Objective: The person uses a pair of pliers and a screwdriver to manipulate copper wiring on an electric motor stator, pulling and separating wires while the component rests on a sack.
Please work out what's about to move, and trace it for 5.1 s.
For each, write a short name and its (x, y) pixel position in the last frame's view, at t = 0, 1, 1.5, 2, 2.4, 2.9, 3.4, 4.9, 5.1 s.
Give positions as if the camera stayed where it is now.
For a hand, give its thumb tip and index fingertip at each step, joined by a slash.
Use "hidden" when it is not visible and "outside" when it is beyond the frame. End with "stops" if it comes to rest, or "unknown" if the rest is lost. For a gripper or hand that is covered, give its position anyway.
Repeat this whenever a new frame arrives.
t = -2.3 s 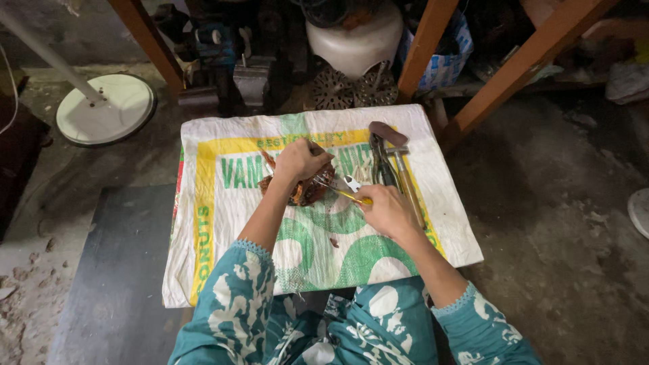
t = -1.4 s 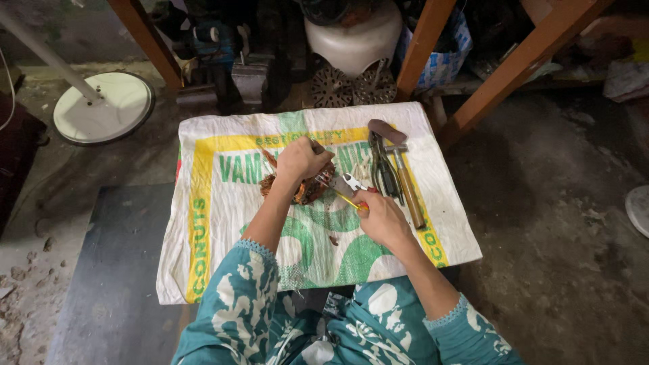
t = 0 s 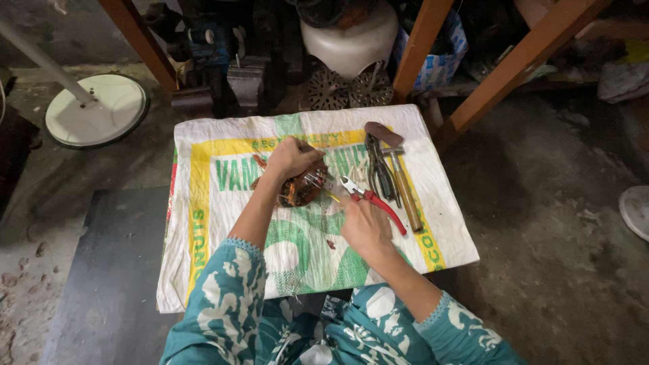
yellow-handled screwdriver: (345, 206) (356, 215) (356, 216) (357, 217) (352, 217) (353, 213) (359, 225) (347, 231) (347, 231)
right hand: (355, 218)/(344, 199) (354, 216)/(349, 208) (359, 223)/(348, 203) (356, 222)/(347, 204) (355, 221)/(347, 204) (352, 219)/(341, 202) (359, 230)/(350, 207) (310, 195)/(311, 183) (311, 196)/(312, 187)

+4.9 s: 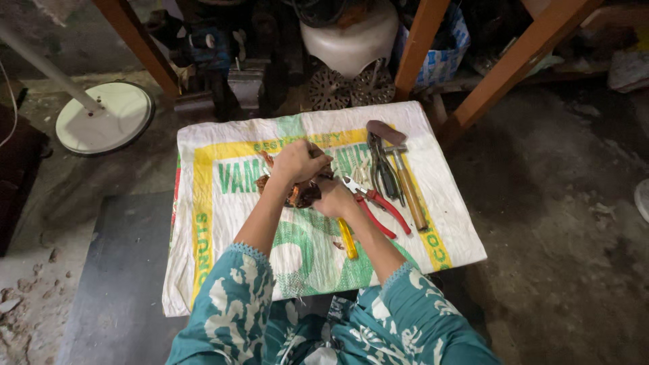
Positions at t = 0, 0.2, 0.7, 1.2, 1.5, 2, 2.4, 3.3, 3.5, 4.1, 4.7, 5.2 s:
right hand: (314, 199)/(315, 186) (315, 200)/(316, 191) (316, 204)/(315, 186) (313, 203)/(314, 193) (314, 207)/(316, 193) (310, 204)/(312, 194) (315, 203)/(315, 198) (316, 205)/(313, 204) (315, 205)/(313, 203) (322, 196)/(322, 188) (311, 191)/(313, 192) (309, 189)/(312, 189)

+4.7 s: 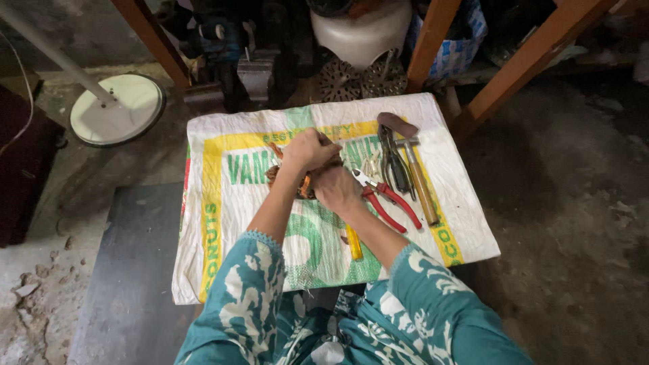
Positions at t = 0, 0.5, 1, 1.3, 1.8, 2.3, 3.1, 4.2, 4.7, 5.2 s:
yellow-handled screwdriver: (351, 233) (351, 233) (351, 233) (351, 233) (351, 233) (351, 233) (351, 233) (353, 222) stops
left hand: (339, 148)/(327, 147) (340, 150)/(327, 148) (340, 148)/(329, 148) (341, 148)/(331, 149) (344, 152)/(334, 150) (347, 152)/(336, 151) (343, 147)/(332, 147) (331, 145)/(310, 149) (306, 164)/(282, 160) (330, 136)/(316, 138)
right hand: (321, 182)/(323, 183) (319, 181)/(322, 180) (316, 177)/(314, 169) (318, 180)/(316, 175) (311, 173)/(311, 162) (319, 179)/(320, 176) (370, 176)/(365, 174) (345, 217)/(352, 205) (339, 219)/(345, 205) (346, 213)/(353, 200)

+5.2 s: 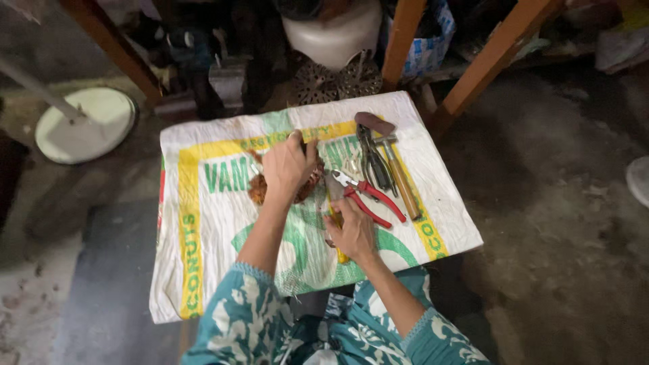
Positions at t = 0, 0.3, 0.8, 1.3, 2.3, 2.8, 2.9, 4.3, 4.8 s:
yellow-handled screwdriver: (337, 224) (336, 222) (343, 218) (343, 228) (343, 207) stops
left hand: (315, 140)/(300, 141) (331, 139)/(310, 147) (318, 142)/(302, 148) stops
right hand: (327, 217)/(335, 206) (327, 216)/(335, 204) (339, 215)/(346, 196) (336, 230)/(340, 205) (356, 218)/(343, 204) (359, 213)/(343, 203) (358, 212)/(343, 203) (354, 204)/(340, 197) (353, 211)/(339, 197)

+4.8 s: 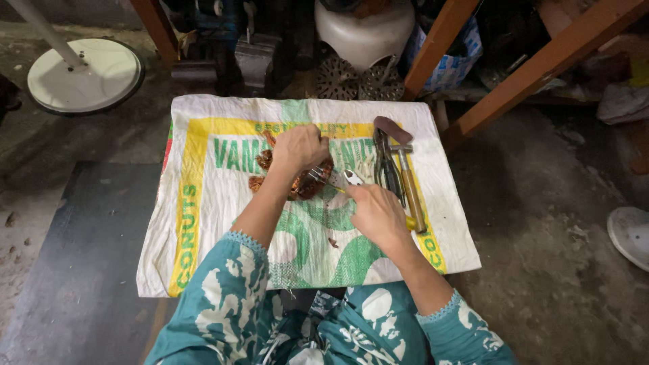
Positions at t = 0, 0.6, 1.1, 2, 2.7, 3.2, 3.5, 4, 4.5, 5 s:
yellow-handled screwdriver: (358, 199) (353, 208) (344, 208) (349, 206) (340, 204) (357, 205) stops
right hand: (361, 208)/(349, 194) (353, 214)/(346, 201) (344, 212)/(338, 199) (350, 211)/(343, 199) (336, 203)/(331, 195) (359, 209)/(355, 203) (363, 205)/(353, 197) (362, 205)/(353, 197) (358, 206)/(351, 195) (355, 203)/(350, 198)

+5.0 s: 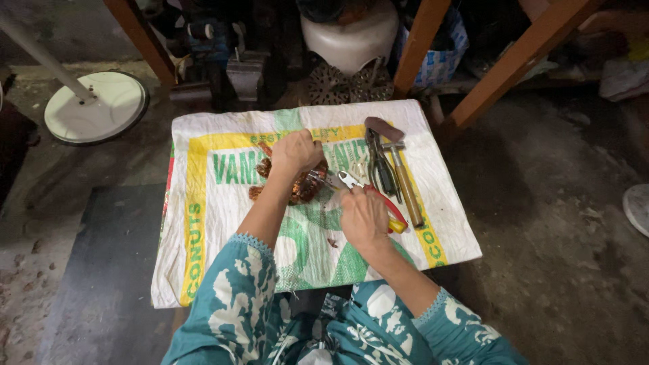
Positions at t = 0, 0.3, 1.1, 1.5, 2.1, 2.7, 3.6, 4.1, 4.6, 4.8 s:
yellow-handled screwdriver: (354, 201) (353, 199) (352, 197) (354, 198) (339, 201) (342, 206) (357, 203) (355, 204) stops
right hand: (351, 202)/(346, 198) (346, 201)/(344, 199) (355, 202)/(344, 191) (354, 199)/(345, 190) (335, 204)/(325, 194) (341, 204)/(333, 198) (358, 207)/(349, 198) (356, 207)/(348, 198) (350, 213)/(343, 198) (351, 213)/(345, 202)

